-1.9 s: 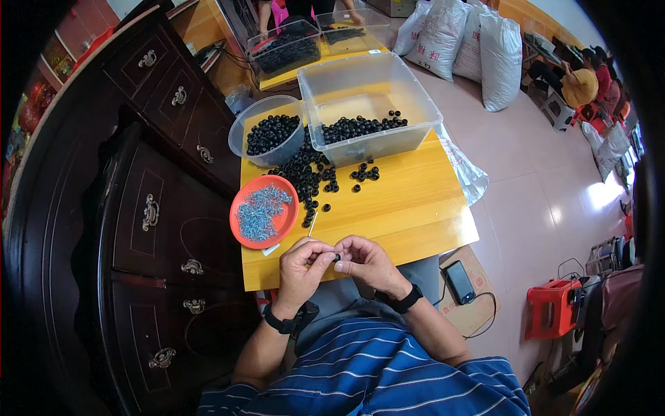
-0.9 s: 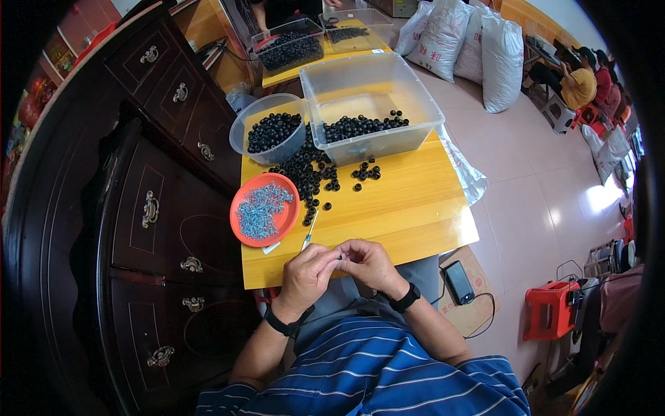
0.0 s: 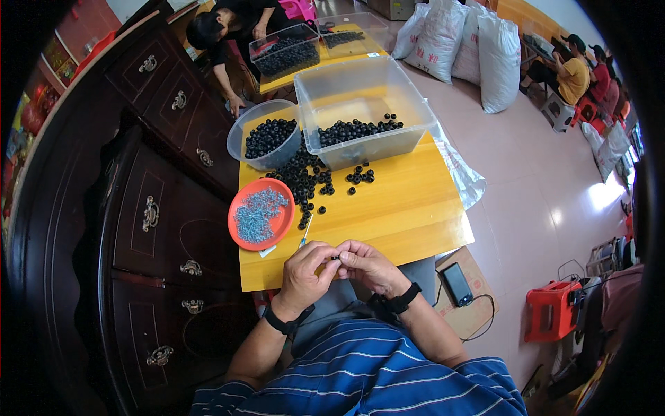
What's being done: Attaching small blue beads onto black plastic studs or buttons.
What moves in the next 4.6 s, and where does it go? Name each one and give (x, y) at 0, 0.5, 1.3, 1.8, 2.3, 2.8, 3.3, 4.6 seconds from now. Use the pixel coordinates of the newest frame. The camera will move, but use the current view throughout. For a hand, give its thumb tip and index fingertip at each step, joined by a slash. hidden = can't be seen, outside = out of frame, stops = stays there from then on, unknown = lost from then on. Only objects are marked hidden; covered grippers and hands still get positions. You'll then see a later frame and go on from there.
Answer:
black plastic stud: (337, 258) (353, 248) (367, 236) (366, 238) (364, 241) (364, 239) (364, 239) (345, 253)
left hand: (336, 260)/(335, 253) (347, 253)/(351, 241) (360, 176)/(360, 167) (361, 177)/(361, 170) (357, 177)/(358, 176) (355, 181)/(352, 179) (358, 184)/(357, 179) (334, 261)/(330, 255)
right hand: (343, 253)/(336, 254) (360, 242)/(352, 240) (377, 234)/(367, 235) (376, 234)/(368, 235) (374, 236)/(367, 237) (373, 235)/(367, 236) (373, 234)/(367, 236) (354, 252)/(343, 247)

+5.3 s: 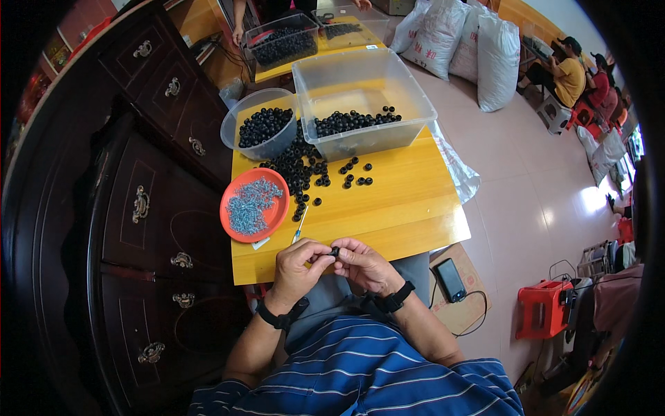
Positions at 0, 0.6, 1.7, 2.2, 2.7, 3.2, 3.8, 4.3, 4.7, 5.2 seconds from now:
left hand: (330, 257)/(327, 250) (331, 256)/(329, 250) (330, 259)/(330, 250) (333, 270)/(337, 253) (337, 267)/(336, 256) (335, 269)/(339, 253) (337, 269)/(342, 251) (339, 265)/(339, 249) stops
right hand: (344, 250)/(335, 245) (343, 246)/(335, 245) (345, 245)/(337, 248) (339, 251)/(332, 261) stops

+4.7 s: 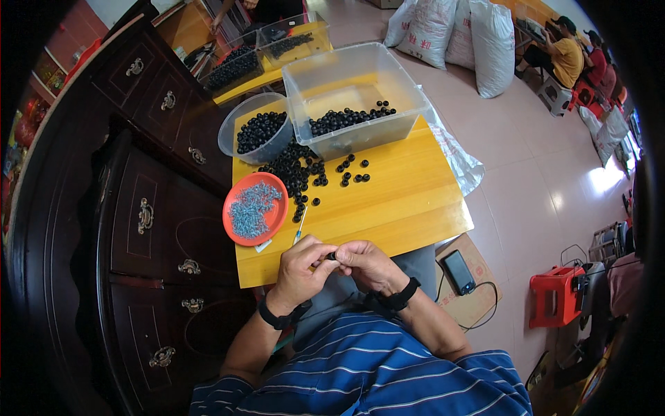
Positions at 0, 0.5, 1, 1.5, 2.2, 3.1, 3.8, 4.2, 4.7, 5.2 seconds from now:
black plastic stud: (331, 256) (333, 256) (332, 258) (333, 257) (260, 176) hidden hidden hidden hidden hidden
black plastic stud: (366, 178) (366, 178) (366, 178) (366, 178) (366, 178) (366, 178) (366, 178) (363, 177) (354, 191) (344, 231)
left hand: (336, 260)/(337, 247) (335, 263)/(337, 247) (331, 260)/(334, 249) (334, 262)/(333, 247) (260, 184)/(262, 171) (337, 278)/(339, 272) (342, 280)/(343, 274) (342, 280)/(344, 273) (336, 260)/(336, 252) (345, 233)/(347, 230)
right hand: (342, 251)/(332, 259) (342, 249)/(334, 256) (339, 251)/(333, 258) (342, 252)/(336, 259) (340, 250)/(335, 254) (372, 184)/(368, 182) (376, 187)/(377, 163) (365, 187)/(366, 176) (364, 200)/(364, 189) (353, 239)/(353, 227)

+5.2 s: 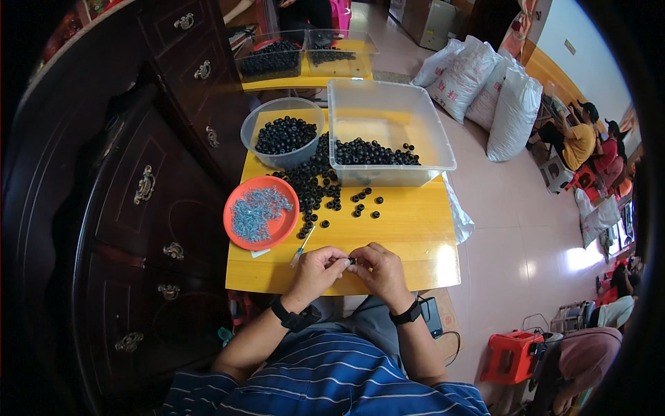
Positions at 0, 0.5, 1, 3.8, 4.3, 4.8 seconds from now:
black plastic stud: (351, 261) (345, 261) (358, 256) (382, 250) (385, 248) (374, 249)
left hand: (346, 261)/(348, 258) (340, 261)/(340, 264) (307, 262)/(303, 250) unknown
right hand: (352, 269)/(356, 257) (347, 268)/(351, 257) (359, 261)/(362, 252) (389, 253)/(387, 247) (391, 252)/(389, 245) (375, 253)/(376, 247)

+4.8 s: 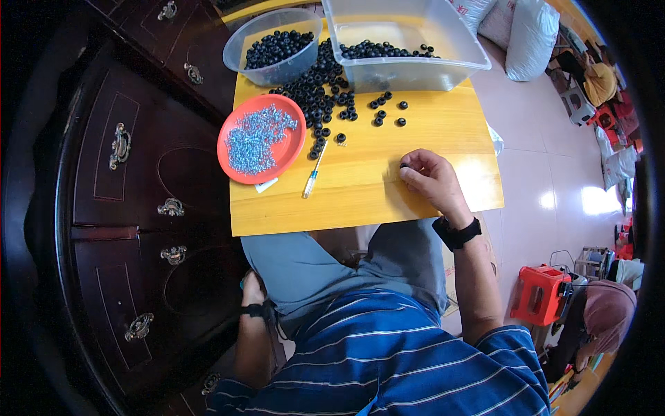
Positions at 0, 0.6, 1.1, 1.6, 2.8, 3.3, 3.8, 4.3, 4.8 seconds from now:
black plastic stud: (403, 165) (421, 142) stops
left hand: (255, 263)/(262, 262) (282, 251)/(286, 253) (275, 221)/(298, 236) (280, 217)/(299, 232) (270, 211)/(290, 226) (264, 218)/(284, 229) (264, 222)/(281, 231) (276, 221)/(295, 234) (314, 200)/(308, 187)
right hand: (404, 171)/(404, 164) (471, 228)/(462, 227) (468, 209)/(453, 219) (466, 200)/(452, 212) (389, 208)/(385, 209) (379, 240)/(375, 242) (402, 247)/(398, 251) (392, 227)/(391, 230) (406, 203)/(409, 202)

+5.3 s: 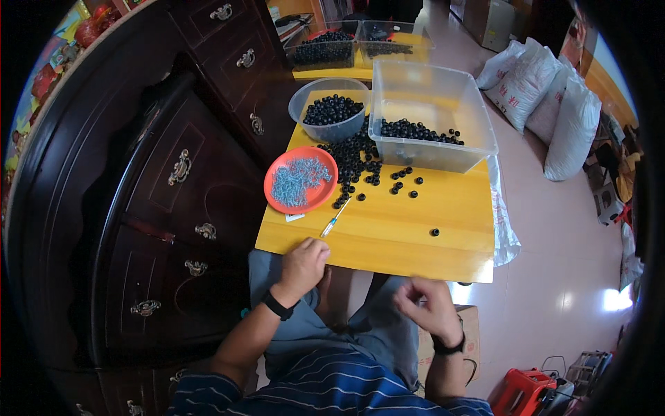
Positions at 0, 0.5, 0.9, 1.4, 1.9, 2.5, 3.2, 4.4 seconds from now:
large clear rectangular plastic bin: (428, 116) (428, 116) (428, 116) (428, 116) (428, 116) (428, 116) (432, 113) (435, 133)
left hand: (324, 250)/(323, 248) (302, 199)/(301, 196) (262, 234)/(260, 225) (277, 248)/(271, 234) (279, 255)/(274, 239) (285, 272)/(282, 257) (307, 281)/(309, 267) (371, 187)/(364, 171)
right hand: (398, 297)/(404, 295) (323, 195)/(326, 189) (442, 230)/(447, 222) (425, 232)/(440, 214) (407, 204)/(436, 184) (357, 173)/(388, 164) (433, 158)/(437, 131) (428, 201)/(426, 192)

